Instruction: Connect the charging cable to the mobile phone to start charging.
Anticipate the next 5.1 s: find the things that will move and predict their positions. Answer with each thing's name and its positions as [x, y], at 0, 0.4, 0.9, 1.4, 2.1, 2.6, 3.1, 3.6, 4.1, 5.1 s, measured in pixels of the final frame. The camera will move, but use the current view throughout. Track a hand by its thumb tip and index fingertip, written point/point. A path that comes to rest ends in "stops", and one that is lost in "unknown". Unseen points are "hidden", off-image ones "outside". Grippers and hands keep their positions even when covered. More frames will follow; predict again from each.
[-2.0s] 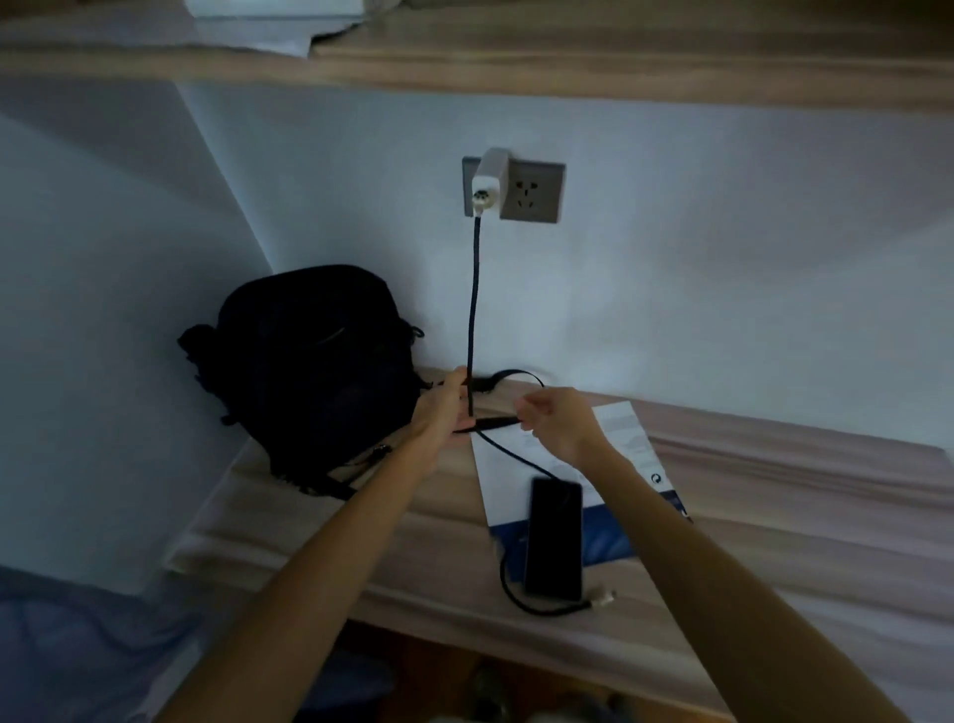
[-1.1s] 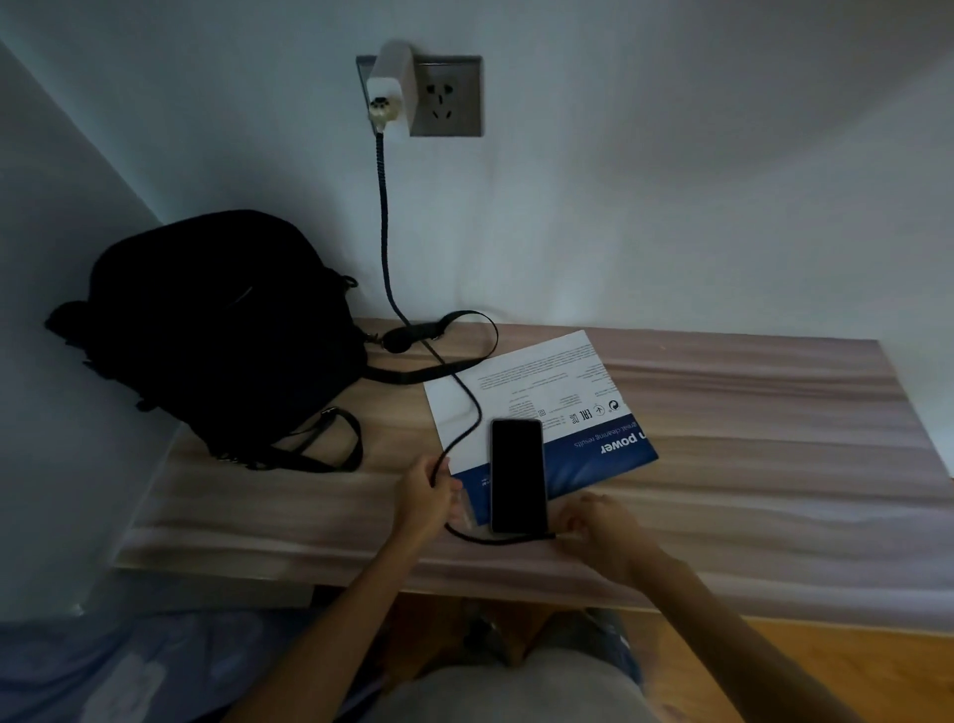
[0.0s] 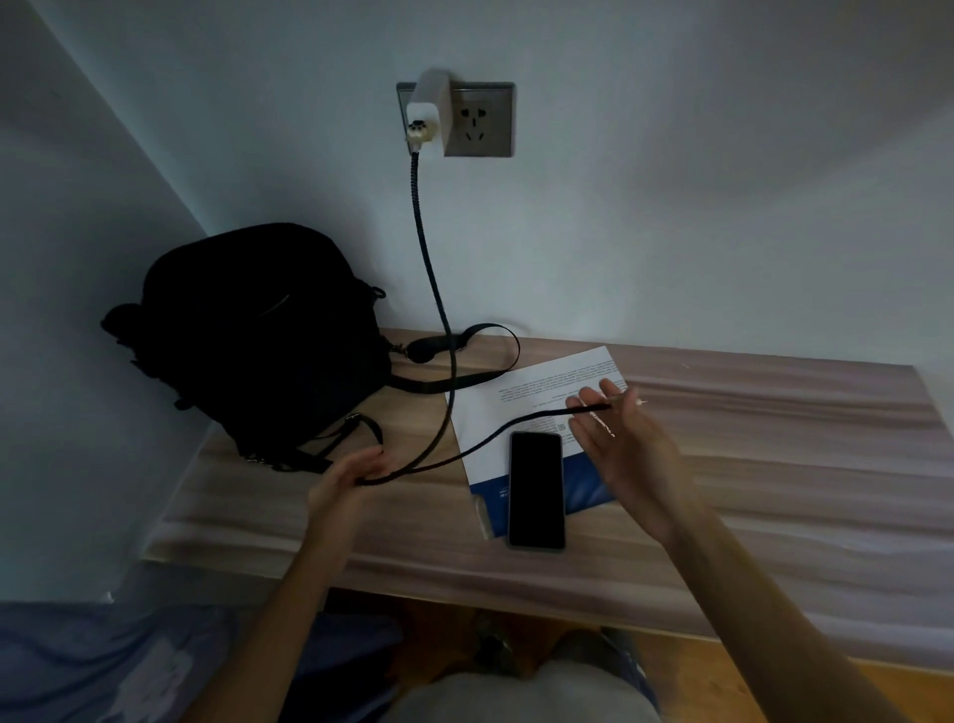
black smartphone: [537, 490] [537, 490] [537, 490] [537, 490] [538, 468] [539, 459] [535, 450] [524, 435] [507, 448] [488, 483]
black braided charging cable: [425, 452] [442, 477] [424, 449] [376, 460] [382, 437] [391, 429] [397, 425] [395, 420] [389, 419] [378, 389]
left hand: [365, 482]/[382, 462] [351, 511]/[363, 486] [502, 453]/[514, 451] [523, 507]/[523, 500] [578, 507]/[518, 476] [576, 466]/[544, 476] [569, 454]/[540, 462] [563, 453]/[523, 450] [548, 473]/[509, 471] [507, 486]/[462, 480]
right hand: [629, 387]/[594, 383] [600, 449]/[576, 453] [559, 550]/[553, 578] [584, 547]/[560, 560] [549, 559]/[551, 569] [545, 522]/[546, 512] [542, 502]/[536, 497] [531, 499]/[531, 516] [510, 512]/[514, 525] [544, 499]/[535, 499]

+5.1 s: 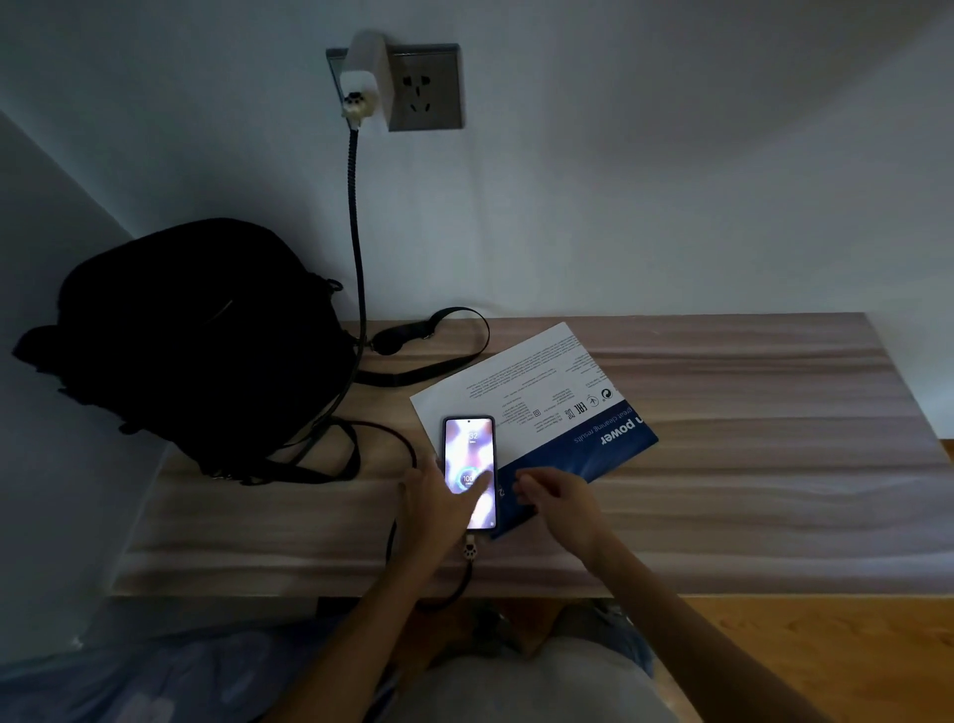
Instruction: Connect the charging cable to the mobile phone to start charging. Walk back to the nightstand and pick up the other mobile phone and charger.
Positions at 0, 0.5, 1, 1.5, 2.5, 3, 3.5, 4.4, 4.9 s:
left hand: [490, 473]/[443, 472] [453, 392]/[447, 387] [658, 340]/[652, 331] outside unknown
right hand: [528, 482]/[519, 483] [564, 400]/[552, 390] [857, 395]/[836, 358] outside unknown

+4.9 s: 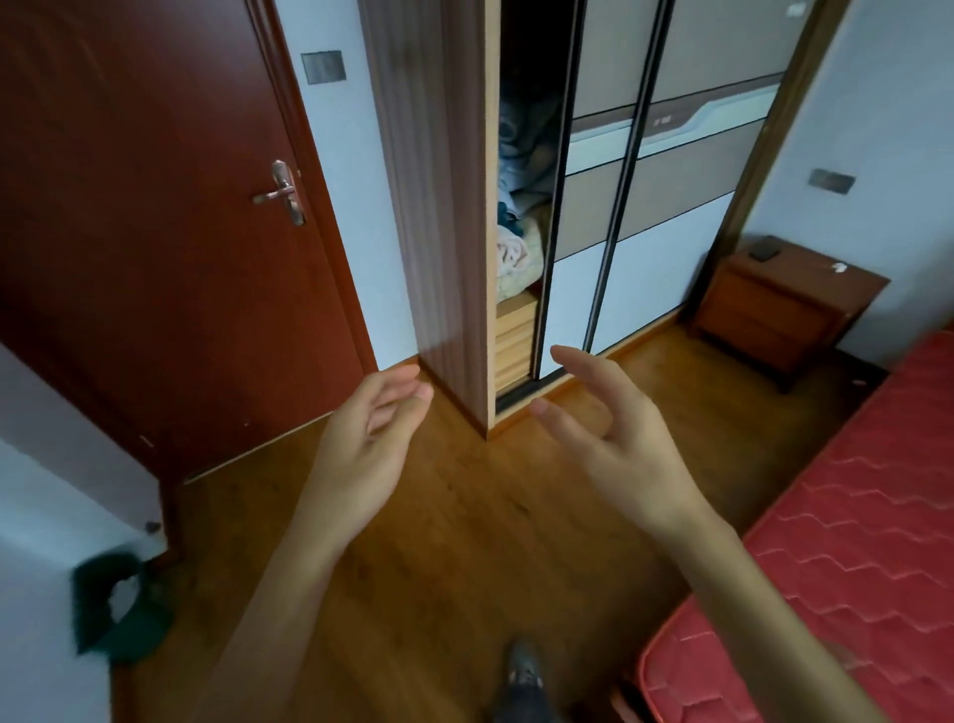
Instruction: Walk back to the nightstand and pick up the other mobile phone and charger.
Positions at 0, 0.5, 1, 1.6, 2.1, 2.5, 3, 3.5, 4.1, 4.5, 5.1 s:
left hand: [424, 386]/[426, 362] [576, 233]/[574, 231] [667, 187]/[669, 187] [694, 137]/[699, 137] [755, 129]/[759, 129] [816, 115]/[821, 113] [848, 126]/[847, 130] [848, 150]/[845, 154] [809, 208]/[797, 211] [792, 241]/[779, 239] [778, 258]/[761, 246]
right hand: [537, 397]/[550, 339] [643, 248]/[659, 222] [711, 209]/[734, 190] [721, 145]/[743, 132] [785, 135]/[804, 125] [844, 121]/[862, 111] [872, 133]/[884, 129] [869, 154]/[877, 153] [832, 214]/[828, 216] [812, 252]/[808, 253] [809, 262]/[805, 263]

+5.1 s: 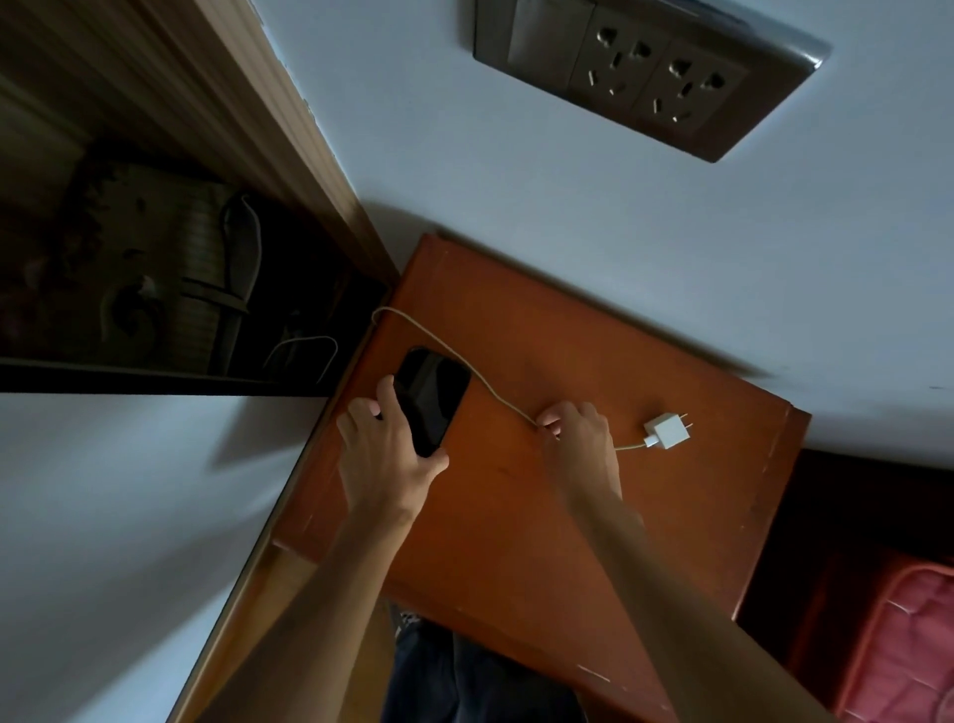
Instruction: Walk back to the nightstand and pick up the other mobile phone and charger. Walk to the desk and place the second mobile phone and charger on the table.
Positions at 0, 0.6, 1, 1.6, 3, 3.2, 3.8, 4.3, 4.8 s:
black phone with white-patterned case: [426, 400] [402, 520] [205, 653] hidden hidden hidden hidden hidden hidden
white charger with pale cable: [666, 431] [524, 417] [583, 626] hidden hidden hidden hidden hidden hidden
left hand: [448, 453]/[384, 384] [413, 550]/[425, 499] outside/[338, 538] unknown
right hand: [553, 429]/[543, 418] [555, 435]/[552, 440] outside unknown

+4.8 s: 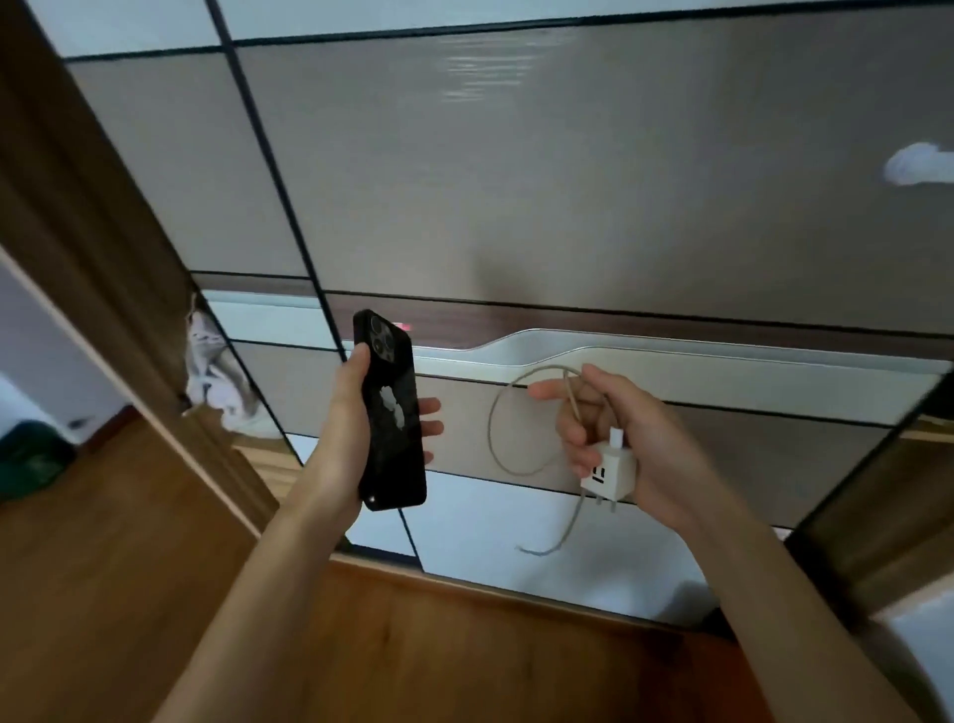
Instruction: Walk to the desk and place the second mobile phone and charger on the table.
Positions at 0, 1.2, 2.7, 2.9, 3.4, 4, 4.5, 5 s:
black phone with white-patterned case: [389, 411] outside outside outside hidden hidden hidden hidden
white charger with pale cable: [610, 471] outside outside outside outside hidden hidden hidden
left hand: [362, 352]/[412, 374] outside outside outside unknown
right hand: [577, 368]/[526, 397] outside outside outside outside unknown

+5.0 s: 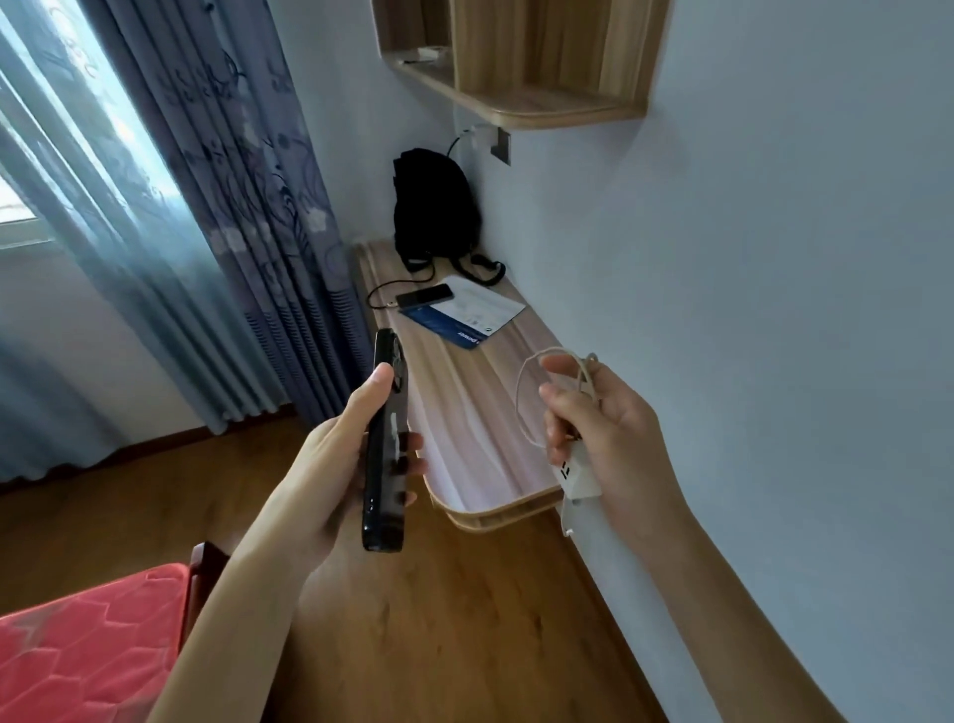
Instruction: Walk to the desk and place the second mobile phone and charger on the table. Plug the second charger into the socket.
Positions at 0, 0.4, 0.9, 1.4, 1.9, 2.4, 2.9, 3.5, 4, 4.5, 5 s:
black phone with white-patterned case: [386, 440] [343, 324] [355, 276] [426, 288] [425, 325] [428, 336] [415, 291] [415, 291] [415, 291] [415, 291] hidden
white charger with pale cable: [577, 471] [424, 344] [383, 303] [437, 307] [440, 353] [437, 353] [457, 289] [442, 197] [449, 167] [477, 154] [489, 146]
left hand: [397, 378]/[417, 422] [346, 275]/[370, 325] [372, 257]/[377, 282] [435, 274]/[431, 291] [422, 315]/[428, 322] [423, 326]/[428, 330] [450, 285]/[455, 289] [436, 193]/[446, 200] [454, 170]/[462, 171] [472, 155]/[484, 165] [484, 155]/[486, 153]
right hand: [545, 389]/[539, 371] [411, 284]/[455, 237] [364, 261]/[413, 235] [433, 286]/[459, 267] [440, 334]/[454, 330] [439, 335]/[444, 331] [479, 279]/[472, 272] [459, 245]/[449, 270] [450, 163]/[455, 159] [471, 158]/[469, 153] [486, 151]/[491, 157]

